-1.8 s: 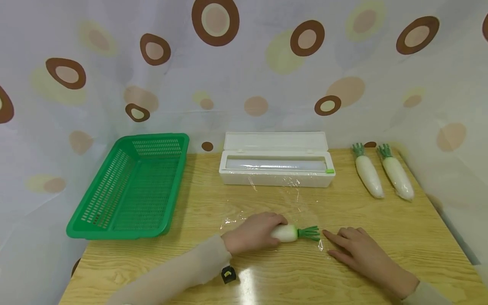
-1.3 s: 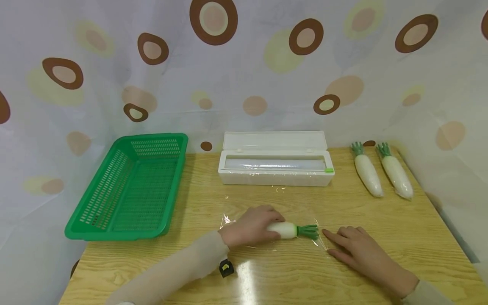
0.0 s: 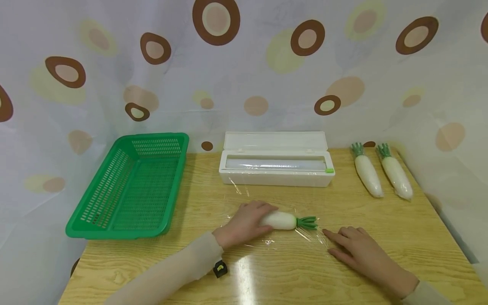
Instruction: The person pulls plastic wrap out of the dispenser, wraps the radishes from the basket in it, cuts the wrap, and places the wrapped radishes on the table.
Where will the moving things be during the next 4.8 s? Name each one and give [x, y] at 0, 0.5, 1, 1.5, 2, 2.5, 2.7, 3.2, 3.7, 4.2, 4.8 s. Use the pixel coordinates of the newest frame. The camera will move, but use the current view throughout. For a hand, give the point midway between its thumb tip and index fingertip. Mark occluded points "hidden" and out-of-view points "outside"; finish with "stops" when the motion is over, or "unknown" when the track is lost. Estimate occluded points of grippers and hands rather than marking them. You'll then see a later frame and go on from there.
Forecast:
white radish with green leaves: [280, 220] [279, 215] [279, 215] [279, 215] [279, 215] [279, 215] [279, 215] [279, 215] [279, 215] [279, 212] [279, 209]
clear plastic wrap sheet: [276, 209] [276, 209] [276, 209] [275, 210] [276, 205] [276, 203] [277, 201] [276, 200] stops
left hand: [280, 215] [247, 216] [232, 240] [229, 239] [230, 212] [233, 198] [234, 197] [234, 202] [237, 198] [272, 209] [270, 206]
right hand: [327, 238] [329, 235] [327, 246] [326, 243] [329, 222] [329, 213] [328, 212] [325, 213] [322, 205] [290, 210] [293, 208]

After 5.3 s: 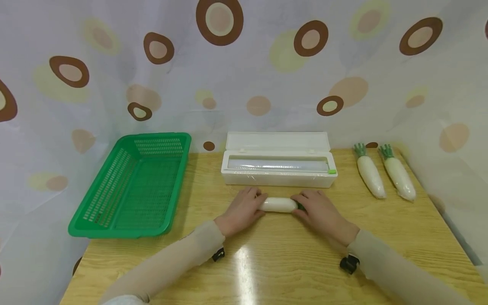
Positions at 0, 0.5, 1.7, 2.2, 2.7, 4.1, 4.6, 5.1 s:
white radish with green leaves: [281, 204] [281, 200] [281, 194] stops
small green slide cutter: [332, 171] [332, 171] [332, 171] [332, 171] [332, 171] [330, 170] [307, 170] [253, 169]
left hand: [272, 202] [270, 198] [269, 189] [271, 189] [299, 182] [331, 170] [309, 169] [258, 169]
right hand: [296, 203] [296, 199] [296, 193] [312, 183] [330, 170] stops

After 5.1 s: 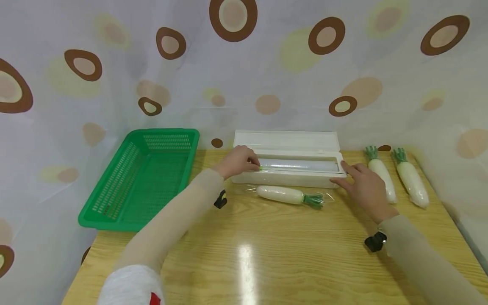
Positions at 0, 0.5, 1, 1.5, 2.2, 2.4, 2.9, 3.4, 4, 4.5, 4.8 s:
white radish with green leaves: [288, 196] [288, 196] [288, 196] [288, 196] [289, 191] [289, 191] [287, 198] [289, 217] [292, 232] stops
clear plastic wrap sheet: [288, 193] [288, 193] [288, 193] [288, 193] [289, 189] [289, 189] [287, 195] [287, 214] [290, 229] stops
small green slide cutter: [261, 168] [234, 167] stops
left hand: [266, 169] [240, 168] [240, 168] [265, 175] [278, 188] [278, 186] [274, 188] [275, 211] [279, 229] [277, 229] [275, 228]
right hand: [338, 173] [339, 172] [341, 170] [334, 174] [304, 193] [304, 190] [301, 197] [303, 214] [304, 230] [305, 226] [307, 227]

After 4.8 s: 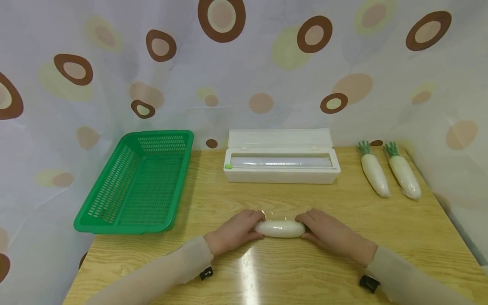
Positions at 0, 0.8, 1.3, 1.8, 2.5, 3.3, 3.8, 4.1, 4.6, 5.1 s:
white radish with green leaves: [286, 229] [286, 218] [285, 215] [286, 220] [287, 217] stops
clear plastic wrap sheet: [285, 226] [286, 218] [285, 215] [286, 220] [287, 217] stops
left hand: [270, 225] [267, 218] [265, 213] [266, 217] [265, 212] [266, 212] [266, 210] [266, 213] [262, 210] [256, 210]
right hand: [302, 224] [302, 216] [304, 212] [306, 217] [306, 213] [309, 215] [304, 210] stops

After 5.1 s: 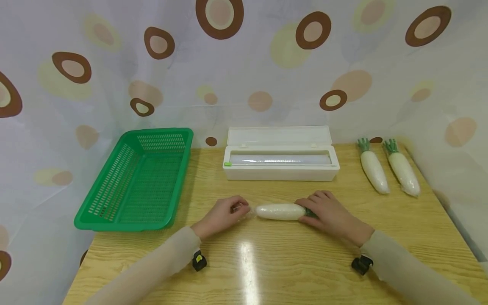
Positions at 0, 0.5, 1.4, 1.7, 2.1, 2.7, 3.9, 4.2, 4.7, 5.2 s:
left hand: [255, 208] [255, 206] [274, 208] [275, 206] [278, 205] [275, 207] [268, 206] stops
right hand: [301, 208] [301, 208] [301, 208] [301, 207] [301, 207] [306, 203] [321, 204] [320, 207] [318, 202] [318, 200]

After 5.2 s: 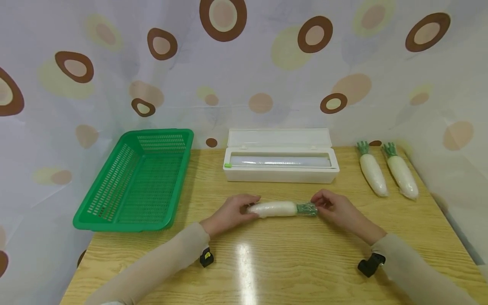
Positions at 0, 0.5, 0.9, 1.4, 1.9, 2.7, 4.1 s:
white radish with green leaves: [281, 208] [282, 216] [283, 220] [284, 221] [286, 222] [297, 224] [348, 169]
clear plastic wrap sheet: [281, 208] [282, 216] [283, 220] [284, 221] [286, 222] [297, 224] [348, 169]
left hand: [265, 206] [266, 218] [268, 217] [272, 222] [281, 228] [275, 219] [255, 211]
right hand: [317, 202] [305, 207] [301, 215] [307, 210] [302, 219] [299, 219] [349, 166]

